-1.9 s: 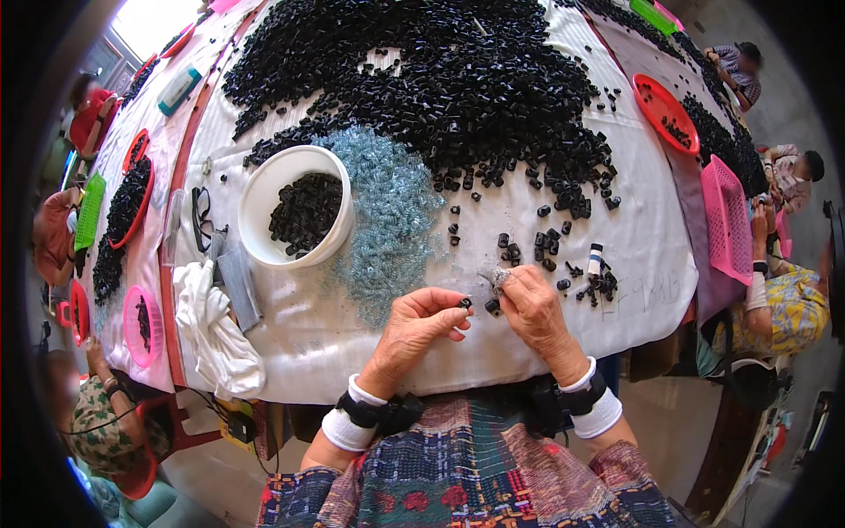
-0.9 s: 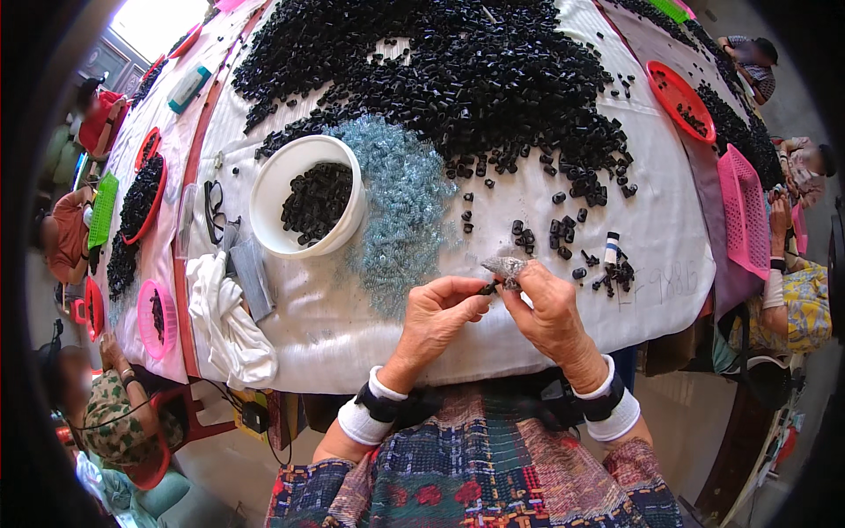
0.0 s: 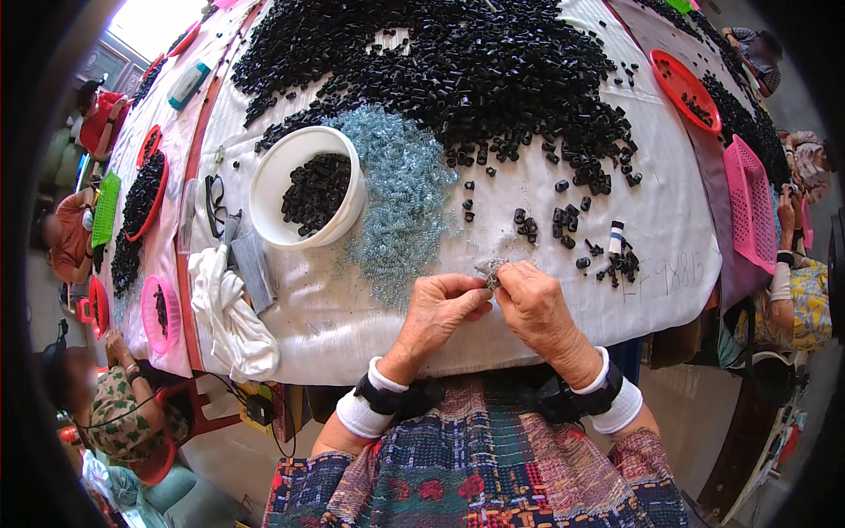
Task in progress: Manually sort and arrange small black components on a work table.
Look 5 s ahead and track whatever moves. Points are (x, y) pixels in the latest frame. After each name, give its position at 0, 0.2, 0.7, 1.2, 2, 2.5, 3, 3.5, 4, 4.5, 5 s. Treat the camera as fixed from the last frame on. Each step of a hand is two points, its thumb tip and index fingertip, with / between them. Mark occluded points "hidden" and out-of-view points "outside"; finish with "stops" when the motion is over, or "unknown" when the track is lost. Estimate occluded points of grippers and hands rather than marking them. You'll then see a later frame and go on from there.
gray tape-wrapped pointed tool: (490, 269) (492, 266) (489, 268) (494, 274) (498, 281) (495, 283) (500, 286) (569, 179) (511, 232) (507, 234) (497, 226)
small black plastic cap: (491, 284) (492, 282) (489, 284) (492, 288) (496, 295) (495, 301) (497, 304) (362, 197) (319, 184) hidden hidden
left hand: (487, 290)/(487, 289) (491, 289)/(490, 290) (475, 281)/(482, 279) (483, 289)/(487, 289) (488, 297)/(489, 303) (485, 292)/(489, 300) (488, 299)/(491, 303) (358, 209)/(374, 207) (307, 198)/(319, 188) (399, 252)/(405, 243) (286, 204)/(306, 207)
right hand: (502, 288)/(503, 284) (500, 289)/(504, 282) (477, 304)/(488, 273) (481, 304)/(498, 294) (485, 310)/(501, 297) (485, 309)/(501, 302) (487, 311)/(508, 308) (555, 212)/(570, 185) (519, 259)/(517, 239) (515, 257)/(516, 246) (500, 249)/(499, 238)

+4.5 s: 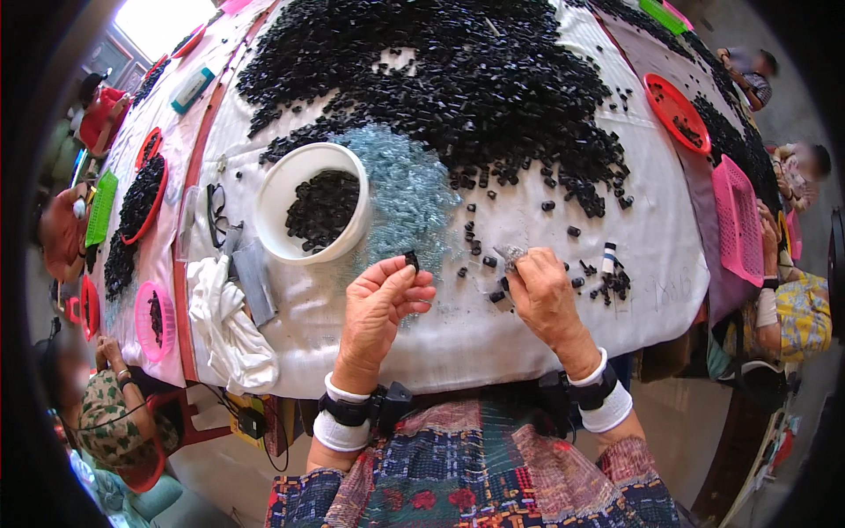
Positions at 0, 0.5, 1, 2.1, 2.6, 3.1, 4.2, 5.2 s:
gray tape-wrapped pointed tool: (510, 255) (500, 247) (493, 252) (509, 233) (494, 263) (483, 246) (517, 263) (519, 265)
small black plastic cap: hidden hidden hidden hidden (487, 279) (454, 293) (481, 291) (470, 295)
left hand: (407, 270)/(412, 261) (297, 218)/(318, 222) (411, 276)/(418, 277) (457, 289)/(462, 288) (475, 286)/(478, 281) (443, 291)/(448, 284) (474, 301)/(478, 288) (467, 294)/(473, 282)
right hand: (516, 277)/(517, 267) (502, 269)/(502, 259) (501, 274)/(498, 264) (507, 266)/(509, 251) (500, 290)/(498, 265) (495, 274)/(489, 260) (497, 290)/(506, 273) (496, 293)/(507, 274)

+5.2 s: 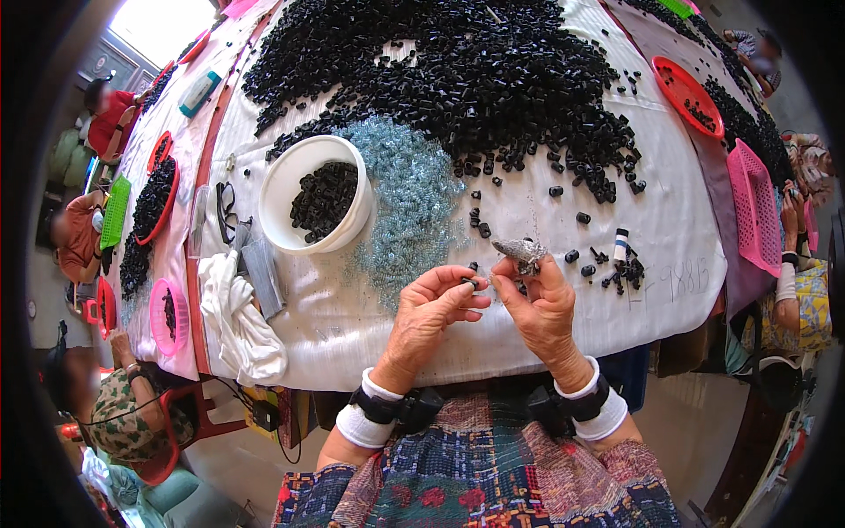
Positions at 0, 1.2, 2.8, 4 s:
gray tape-wrapped pointed tool: (520, 251) (500, 268) (466, 251) (494, 272)
left hand: (468, 283)/(475, 270) (474, 299)/(474, 287) (460, 298)/(459, 285) (474, 299)/(473, 289)
right hand: (498, 280)/(507, 261) (491, 289)/(490, 271) (483, 271)/(478, 257) (489, 287)/(492, 276)

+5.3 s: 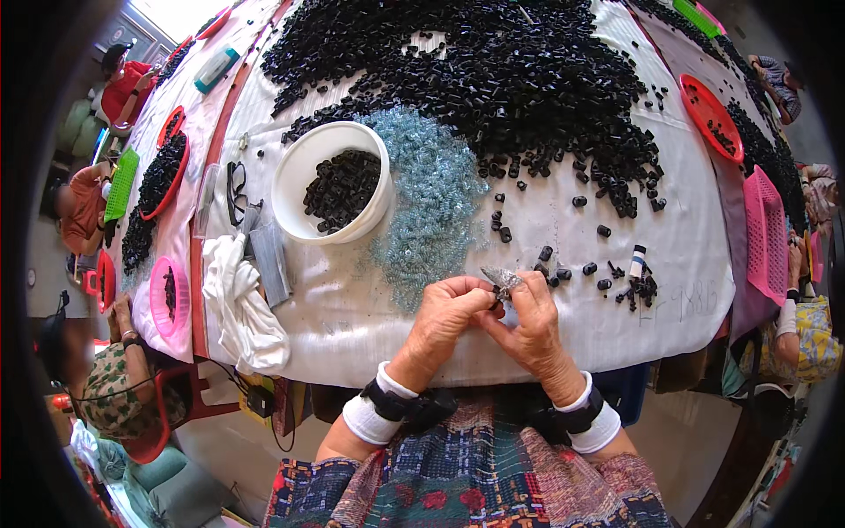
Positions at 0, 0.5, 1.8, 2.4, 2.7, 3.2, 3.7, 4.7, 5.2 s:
gray tape-wrapped pointed tool: (502, 279) (510, 283) (548, 222) (489, 221) (501, 233) (509, 256) (511, 253) (522, 271) (558, 217)
small black plastic cap: (500, 294) (505, 301) (358, 200) hidden hidden hidden hidden hidden hidden
small black plastic cap: hidden hidden hidden (466, 287) (472, 285) (483, 275) (492, 278) (495, 286) (496, 297)
left hand: (490, 292)/(494, 292) (492, 297)/(495, 294) (347, 205)/(361, 204) (466, 292)/(465, 284) (470, 291)/(470, 282) (483, 283)/(480, 274) (492, 285)/(488, 274) (492, 292)/(495, 283) (491, 306)/(493, 297)
right hand: (484, 312)/(502, 285) (496, 307)/(515, 300) (538, 255)/(546, 236) (500, 250)/(494, 234) (508, 265)/(505, 247) (505, 291)/(510, 276) (518, 285)/(516, 271) (520, 289)/(518, 268) (551, 238)/(552, 231)

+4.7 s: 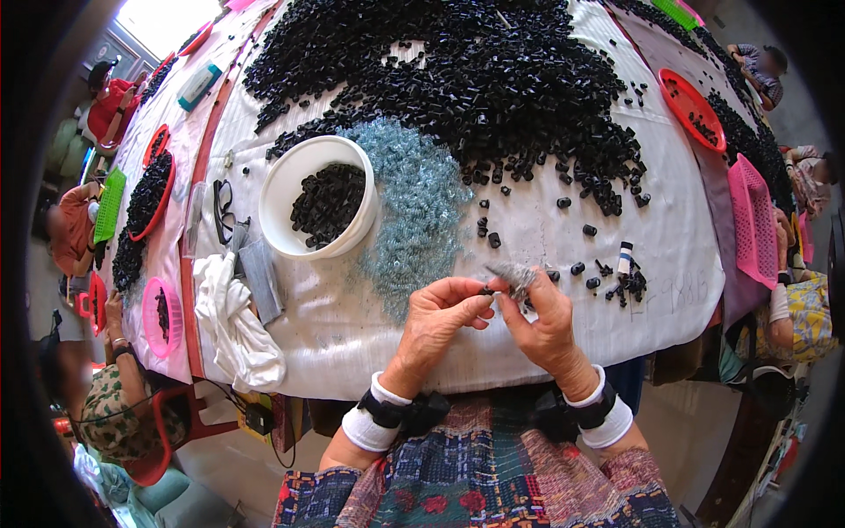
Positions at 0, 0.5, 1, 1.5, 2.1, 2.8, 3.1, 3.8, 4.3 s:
gray tape-wrapped pointed tool: (512, 275) (545, 219) (480, 221) (475, 240) (530, 232) (544, 250) (528, 266) (518, 280) (532, 272)
small black plastic cap: (486, 292) (488, 302) (489, 301) (487, 300) (484, 292) (498, 297) stops
left hand: (484, 298)/(486, 288) (483, 312)/(484, 303) (483, 310)/(485, 301) (483, 310)/(484, 300) (479, 301)/(481, 292) (492, 306)/(492, 295) (493, 307)/(493, 296) (500, 311)/(499, 300) (501, 310)/(500, 302)
right hand: (511, 293)/(508, 272) (539, 241)/(540, 234) (492, 241)/(486, 228) (492, 261)/(481, 248) (515, 266)/(516, 236) (526, 280)/(529, 253) (523, 292)/(518, 269) (520, 297)/(512, 278) (516, 299)/(518, 276)

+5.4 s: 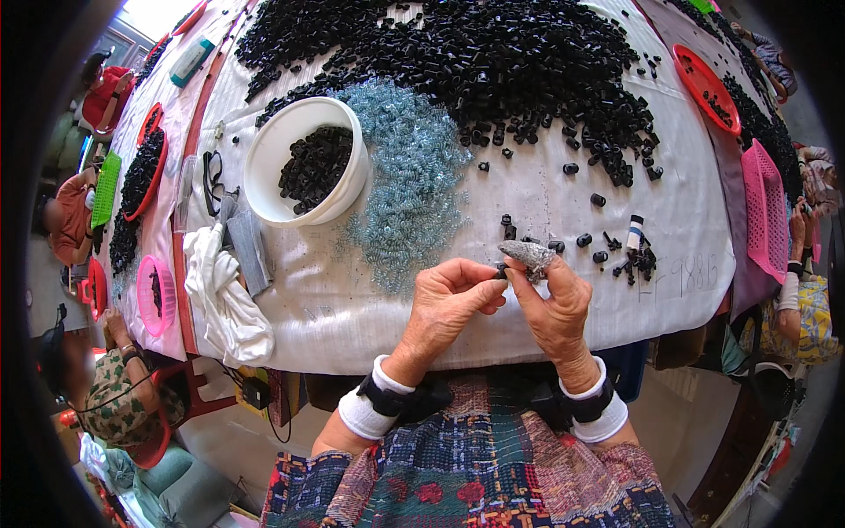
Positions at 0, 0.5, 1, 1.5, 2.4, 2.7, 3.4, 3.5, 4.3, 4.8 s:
gray tape-wrapped pointed tool: (527, 253) (523, 253) (514, 261) (513, 256) (500, 254) (503, 258) (504, 267) (507, 266) (502, 269) (503, 275)
small black plastic cap: (500, 273) (500, 273) (496, 275) (498, 273) (498, 273) (502, 273) (505, 284) (506, 284) (505, 288) (502, 295)
left hand: (499, 283)/(497, 275) (498, 284)/(496, 277) (496, 285)/(494, 277) (496, 280)/(496, 273) (488, 268)/(494, 270) (489, 270)/(494, 273) (497, 280)/(496, 285) (495, 278)/(495, 285) (492, 289)/(492, 291) (491, 284)/(492, 289)
right hand: (515, 269)/(518, 251) (513, 272)/(516, 255) (513, 272)/(515, 258) (514, 273)/(516, 264) (487, 295)/(496, 253) (486, 293)/(502, 269) (491, 294)/(509, 287) (492, 296)/(511, 287) (483, 301)/(507, 288) (483, 298)/(503, 293)

